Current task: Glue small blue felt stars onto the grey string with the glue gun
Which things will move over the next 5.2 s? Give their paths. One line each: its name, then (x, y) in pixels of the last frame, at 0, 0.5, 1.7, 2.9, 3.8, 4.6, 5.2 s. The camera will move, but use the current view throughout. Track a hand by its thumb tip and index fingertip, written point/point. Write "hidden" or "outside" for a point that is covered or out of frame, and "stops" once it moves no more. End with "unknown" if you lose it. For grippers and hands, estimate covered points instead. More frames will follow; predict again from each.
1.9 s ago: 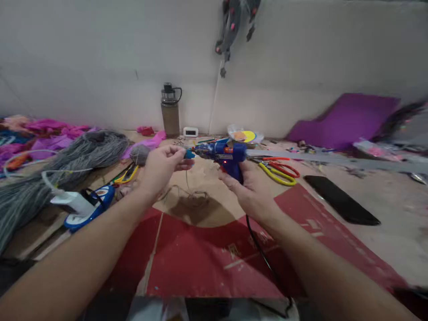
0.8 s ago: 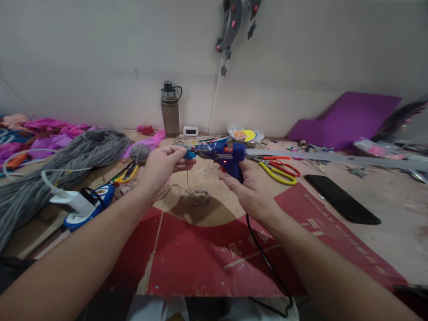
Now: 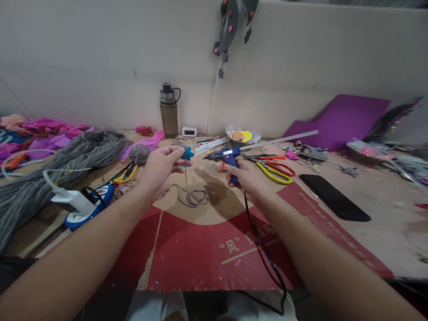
blue hot glue gun: (229, 159) (237, 171) stops
small blue felt star: (187, 153) (191, 156) (193, 152) (199, 165) (200, 170) (198, 173) (200, 170)
length of grey string: (191, 194) (190, 191) (190, 179) (213, 188) stops
left hand: (187, 148)/(184, 153) (191, 151)/(185, 155) (190, 153)/(191, 153) (197, 162)/(196, 166) (197, 167)/(197, 168) (197, 168)/(196, 171) (197, 160)/(198, 165)
right hand: (222, 165)/(226, 165) (200, 162)/(211, 159) (199, 163)/(190, 157) (203, 156)/(201, 156) (202, 163)/(203, 165) (199, 164)/(202, 169) (203, 162)/(207, 166)

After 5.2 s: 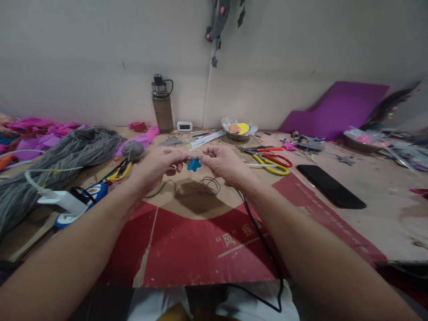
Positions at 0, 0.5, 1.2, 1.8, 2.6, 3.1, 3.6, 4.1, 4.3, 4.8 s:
blue hot glue gun: (231, 164) (231, 164) (231, 164) (231, 164) (231, 164) (222, 161) (221, 131) (212, 141) stops
small blue felt star: (194, 165) (191, 165) (194, 156) (191, 157) (185, 154) (186, 153) (176, 148) stops
length of grey string: (208, 185) (208, 184) (205, 184) (205, 184) (197, 186) (200, 186) stops
left hand: (189, 155)/(192, 160) (191, 158)/(190, 162) (193, 156)/(190, 157) (194, 155)/(190, 156) (187, 152)/(183, 153) (187, 151)/(186, 150) (179, 147)/(179, 149) (178, 151)/(178, 149) stops
right hand: (197, 156)/(201, 161) (194, 158)/(197, 161) (199, 150)/(199, 156) (197, 151)/(198, 156) (219, 151)/(223, 155) (226, 169)/(228, 169) (224, 157)/(219, 149) (220, 164)/(210, 152) stops

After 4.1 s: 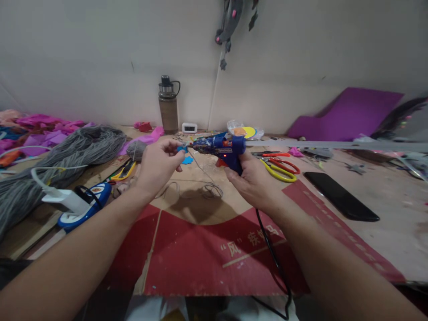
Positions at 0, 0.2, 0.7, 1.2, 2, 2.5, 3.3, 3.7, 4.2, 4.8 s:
blue hot glue gun: (225, 146) (224, 148) (223, 149) (227, 147) (225, 149) (242, 139) hidden hidden hidden hidden
small blue felt star: (183, 149) (183, 148) (183, 148) (183, 148) (184, 149) (185, 152) (206, 168) (208, 171) (209, 174) (210, 175)
left hand: (185, 153)/(185, 151) (186, 152)/(184, 150) (187, 153)/(185, 151) (185, 152)/(185, 151) (187, 152)/(186, 150) (190, 153)/(185, 151) (210, 167)/(203, 167) (210, 171)/(205, 170) (212, 174)/(209, 174) (212, 176)/(210, 175)
right hand: (227, 168)/(217, 156) (226, 168)/(217, 157) (227, 168)/(217, 154) (228, 167)/(219, 155) (228, 168)/(217, 155) (235, 162)/(233, 156) (216, 161)/(214, 164) (213, 167)/(213, 169) (215, 171)/(216, 172) (215, 171)/(216, 174)

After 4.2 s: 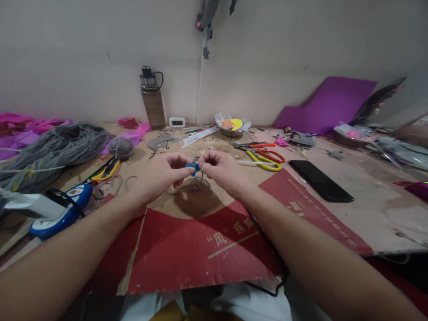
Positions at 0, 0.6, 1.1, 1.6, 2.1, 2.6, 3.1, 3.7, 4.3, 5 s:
small blue felt star: (193, 169) (194, 170) (191, 167) (190, 168) (190, 170) (190, 171) (190, 169) (181, 155) (191, 162) (191, 163)
left hand: (196, 169)/(193, 169) (196, 171)/(195, 170) (195, 168)/(191, 167) (192, 168)/(189, 170) (191, 172)/(189, 173) (192, 173)/(190, 172) (192, 168)/(188, 169) (185, 157)/(179, 156) (194, 164)/(192, 163) (194, 164)/(191, 166)

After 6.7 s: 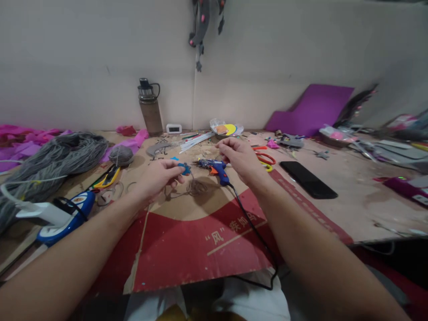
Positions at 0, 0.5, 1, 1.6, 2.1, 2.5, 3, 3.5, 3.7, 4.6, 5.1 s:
small blue felt star: (185, 169) (179, 162) (177, 160) (179, 162) (179, 162) (171, 156) (174, 159) stops
scissors with yellow and red handles: (261, 159) (261, 159) (253, 146) (259, 146) (266, 123) (221, 172) (220, 173) (219, 175) (219, 175) (217, 176) (223, 175)
left hand: (188, 169)/(185, 173) (183, 161)/(180, 164) (182, 160)/(179, 162) (184, 162)/(180, 164) (183, 161)/(178, 164) (174, 155)/(167, 158) (178, 158)/(169, 160) stops
right hand: (218, 144)/(218, 148) (256, 153)/(256, 153) (255, 159)/(254, 159) (269, 151)/(255, 143) (262, 136)/(259, 122) (217, 177)/(210, 165) (219, 183)/(212, 175) stops

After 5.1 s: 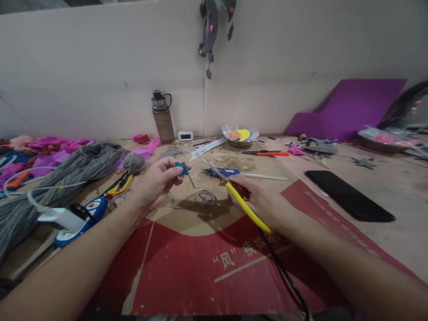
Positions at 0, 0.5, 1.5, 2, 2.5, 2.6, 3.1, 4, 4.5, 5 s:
small blue felt star: (182, 169) (184, 168) (197, 181) (198, 183) (202, 187) (204, 187) (203, 191) (205, 195) (202, 194) (200, 191)
scissors with yellow and red handles: (232, 187) (261, 160) (267, 180) stops
left hand: (186, 169)/(177, 170) (187, 170)/(180, 168) (201, 181)/(197, 177) (199, 179)/(196, 184) (203, 183)/(199, 184) (204, 185)/(201, 183) (203, 186)/(201, 187) (205, 187)/(202, 191) (202, 187)/(201, 192) (197, 183)/(194, 189)
right hand: (232, 193)/(224, 188) (255, 164)/(259, 157) (200, 173)/(197, 175) (204, 179)/(200, 180) (206, 180)/(204, 183) (206, 180)/(205, 183) (205, 182)/(204, 185) stops

